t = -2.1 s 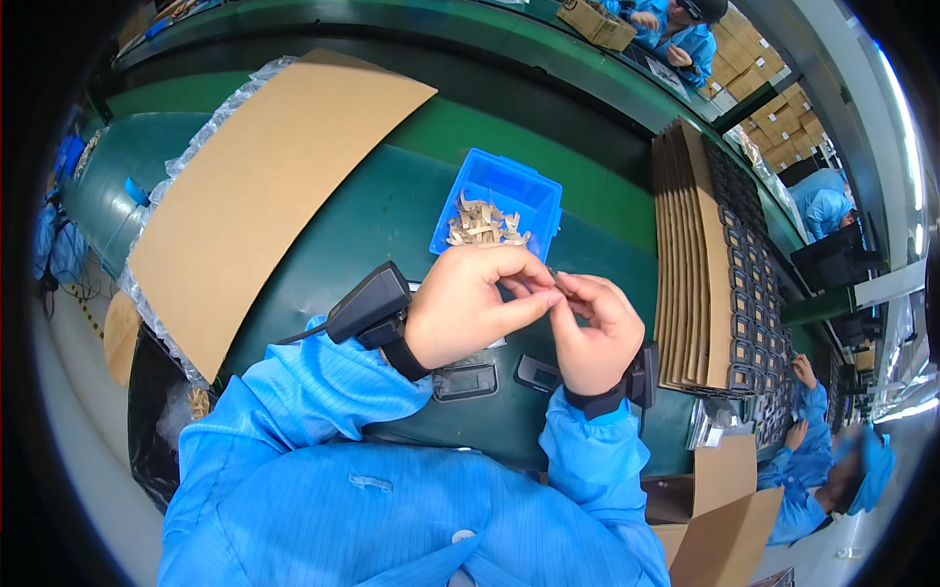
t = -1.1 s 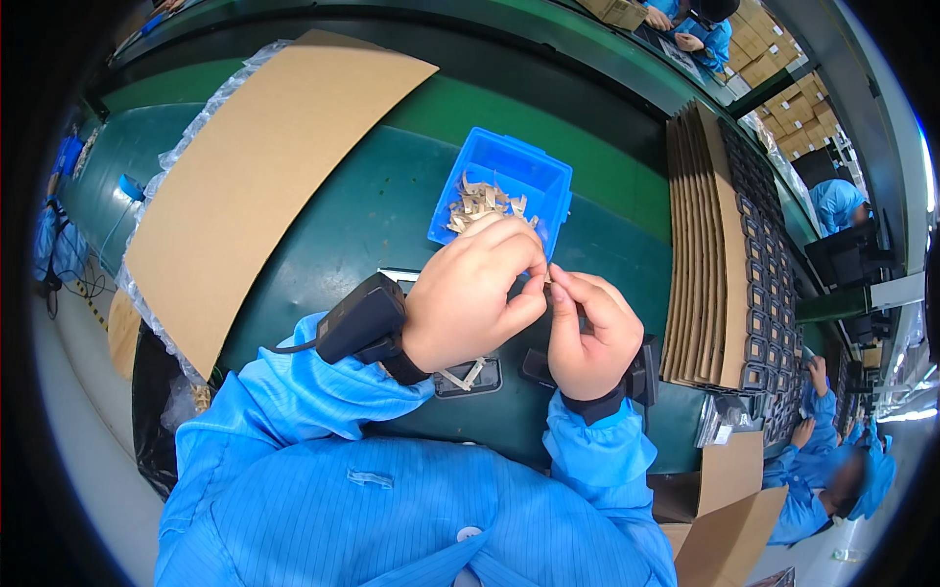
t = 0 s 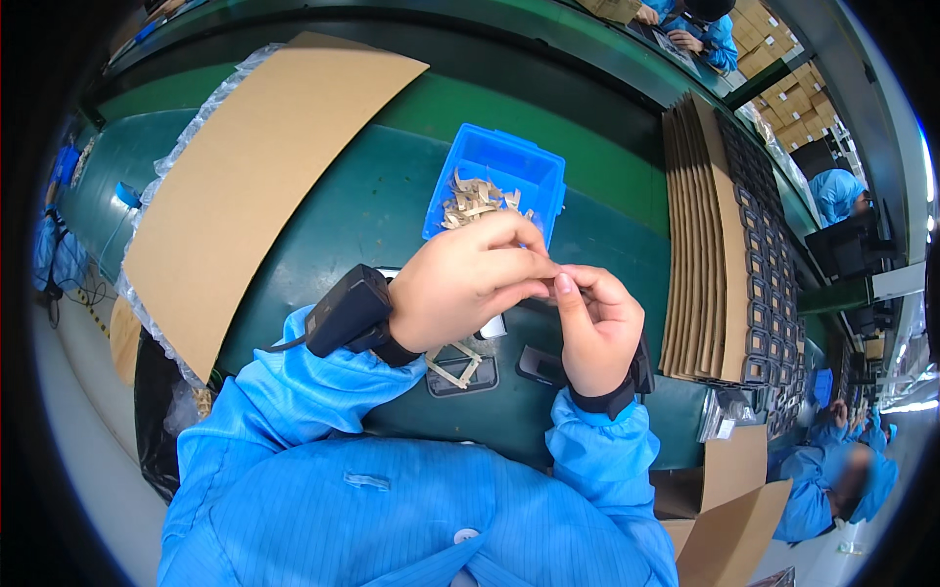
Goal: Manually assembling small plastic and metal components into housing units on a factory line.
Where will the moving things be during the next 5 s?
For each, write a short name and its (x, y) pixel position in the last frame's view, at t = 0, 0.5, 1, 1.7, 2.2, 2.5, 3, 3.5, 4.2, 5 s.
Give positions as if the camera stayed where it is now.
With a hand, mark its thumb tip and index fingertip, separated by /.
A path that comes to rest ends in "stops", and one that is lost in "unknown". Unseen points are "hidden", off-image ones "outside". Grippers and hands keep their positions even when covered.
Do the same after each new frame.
black adhesive frame with tan backing: (555, 282) (550, 270) (562, 277) (572, 302) (513, 366) (495, 398) (491, 375) (542, 352) (472, 369) (471, 369)
black adhesive frame with tan backing: (454, 362) (454, 362) (454, 362) (454, 362) (454, 362) (454, 362) (459, 362) (450, 330) (340, 286) (340, 286)
left hand: (538, 295)/(543, 276) (528, 281)/(540, 262) (486, 205)/(485, 197) (534, 343)/(561, 320) (476, 370)/(477, 369) (463, 412)/(463, 406) (430, 362)/(451, 341) (414, 344)/(423, 319) (442, 407)/(454, 349) (435, 407)/(449, 385)
right hand: (556, 280)/(555, 266) (544, 287)/(549, 268) (577, 271)/(572, 262) (597, 295)/(580, 294) (510, 409)/(539, 374) (490, 434)/(498, 411) (496, 398)/(507, 383) (552, 377)/(562, 348) (487, 394)/(480, 361) (496, 393)/(487, 360)

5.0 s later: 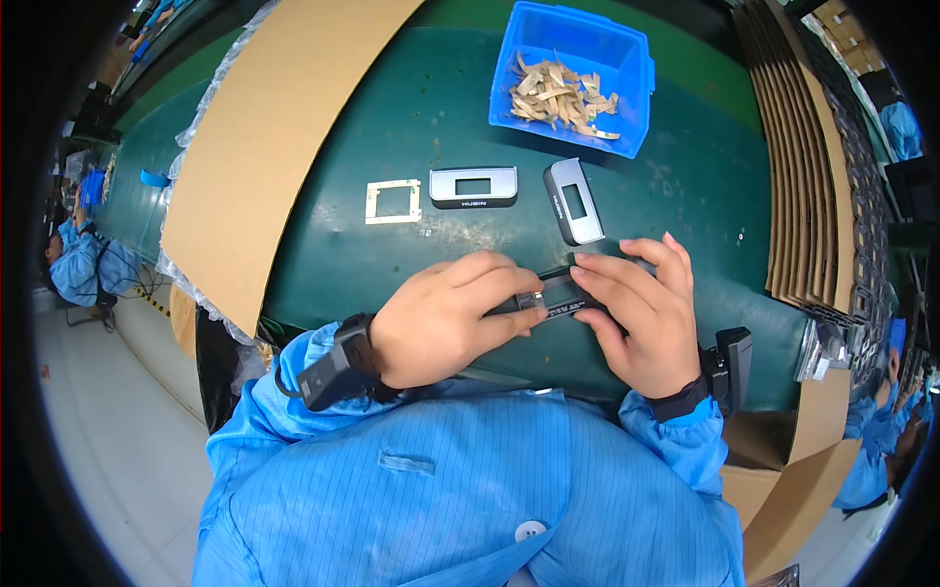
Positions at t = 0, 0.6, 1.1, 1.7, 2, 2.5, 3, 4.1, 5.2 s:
dark plastic housing with window: (551, 298) (546, 306) (547, 304) (544, 303) (584, 298) (651, 115) (626, 115) (654, 119) (659, 163)
left hand: (518, 334)/(534, 306) (534, 323)/(526, 299) (531, 268)/(522, 256) (527, 283)/(523, 265) (582, 272)/(582, 254) (621, 92)/(619, 55) (595, 100)/(595, 92) (603, 95)/(601, 87) (662, 184)/(673, 148)
right hand: (588, 314)/(578, 274) (587, 302)/(595, 305) (566, 271)/(584, 287) (573, 264)/(589, 287) (594, 272)/(597, 225) (679, 132)/(689, 122) (630, 183)/(645, 145) (656, 174)/(674, 133) (689, 175)/(692, 157)

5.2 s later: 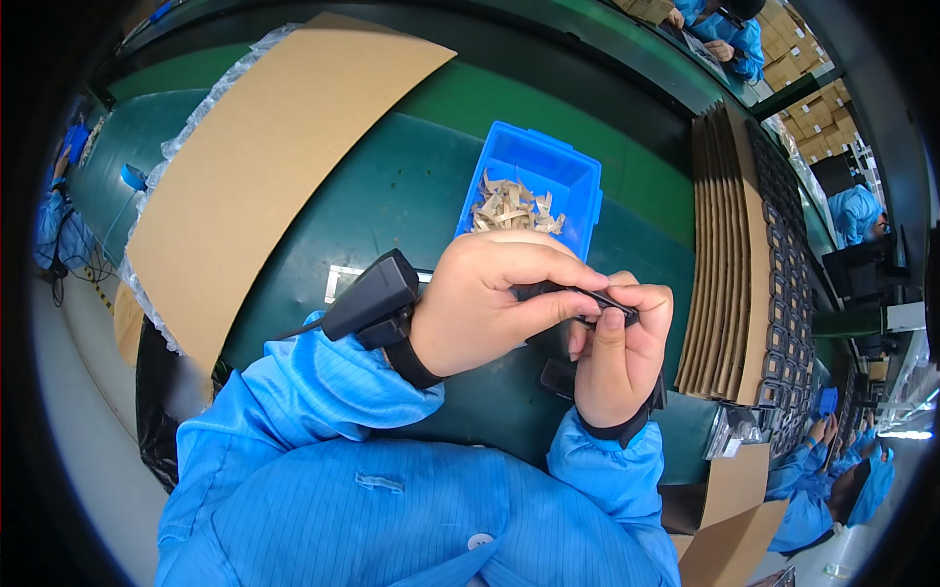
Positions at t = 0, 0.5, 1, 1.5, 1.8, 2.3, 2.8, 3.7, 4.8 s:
dark plastic housing with window: (580, 302) (580, 303) (582, 307) (593, 295) (567, 323) (578, 284) (572, 248) (581, 256) (594, 278)
left hand: (582, 312)/(596, 285) (579, 311)/(595, 287) (580, 303)/(588, 282) (569, 293)/(572, 274) (577, 293)/(588, 230) (567, 276)/(562, 258) (555, 271)/(570, 254) (556, 287)/(565, 273) (500, 212)/(520, 194)

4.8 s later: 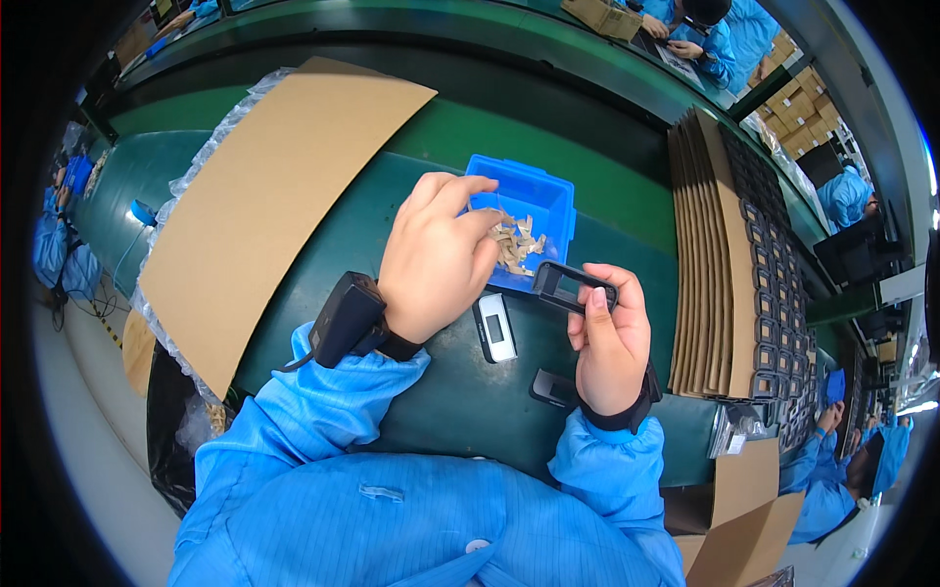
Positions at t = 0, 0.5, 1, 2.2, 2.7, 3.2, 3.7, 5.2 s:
dark plastic housing with window: (574, 289) (576, 314) (566, 319) (522, 322) (504, 398) (751, 428) (740, 146) hidden
left hand: (484, 236)/(501, 218) (548, 316)/(572, 282) (553, 311)/(561, 292) (528, 308)/(516, 309) (519, 378)/(518, 377) (393, 382)/(392, 352) (320, 355)/(320, 341) (320, 354)/(321, 347)
right hand: (594, 288)/(589, 265) (586, 305)/(578, 292) (595, 288)/(586, 286) (554, 294)/(540, 300) (526, 433)/(530, 398) (735, 447)/(737, 435) (741, 149)/(748, 152) (710, 151)/(708, 141)

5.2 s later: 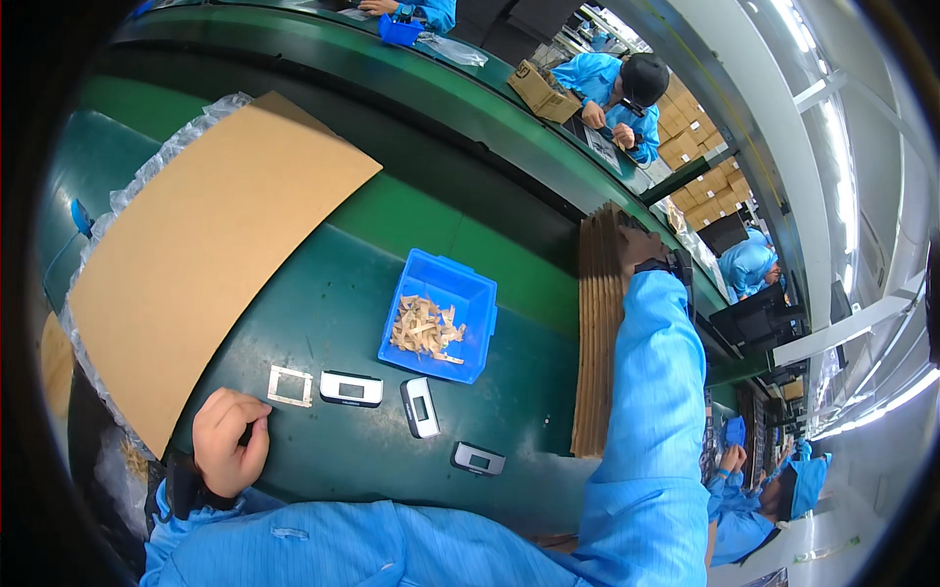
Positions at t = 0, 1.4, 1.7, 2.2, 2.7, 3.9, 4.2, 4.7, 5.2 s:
black adhesive frame with tan backing: (289, 386) (293, 374) (299, 402) (443, 372) (457, 380) (479, 351) (484, 351) (485, 353) (478, 349)
left hand: (257, 420)/(260, 415) (282, 392)/(279, 363) (288, 400)/(309, 392) (447, 370)/(455, 346) (438, 376)/(456, 364) (419, 328)/(429, 319) (421, 339)/(427, 327) (427, 374)/(443, 360) (451, 377)/(453, 370)
right hand: (619, 240)/(619, 229) (459, 436)/(447, 427) (483, 388)/(468, 376) (454, 369)/(453, 356) (457, 378)/(453, 369) (493, 363)/(490, 355) (497, 360)/(492, 354) (500, 362)/(489, 357) (466, 379)/(471, 358)

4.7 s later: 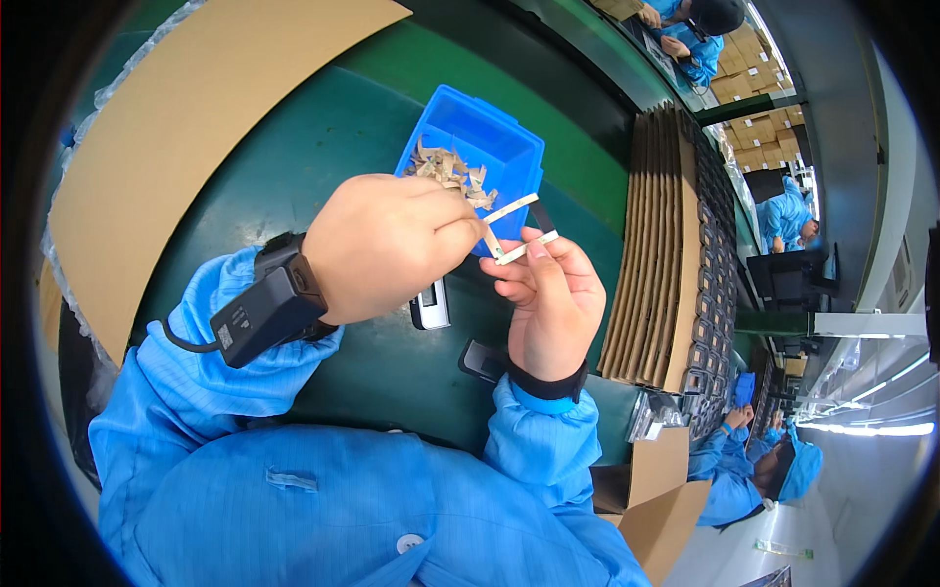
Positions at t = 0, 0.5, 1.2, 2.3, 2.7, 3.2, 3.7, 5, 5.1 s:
black adhesive frame with tan backing: (520, 229) (513, 219) (509, 252) (500, 245) (511, 266) (516, 274) (516, 289) (428, 462) (406, 465)
left hand: (442, 248)/(465, 229) (473, 252)/(477, 243) (436, 191)/(440, 184) (461, 218)/(476, 208) (466, 242)/(493, 236) (472, 249)/(500, 244) (467, 268)/(496, 263) (375, 436)/(396, 444) (355, 444)/(378, 445)
right hand: (538, 242)/(525, 234) (491, 259)/(504, 229) (520, 255)/(522, 241) (578, 382)/(580, 360) (606, 396)/(613, 377) (607, 390)/(616, 371) (615, 396)/(627, 376) (458, 476)/(418, 425) (428, 493)/(400, 424)

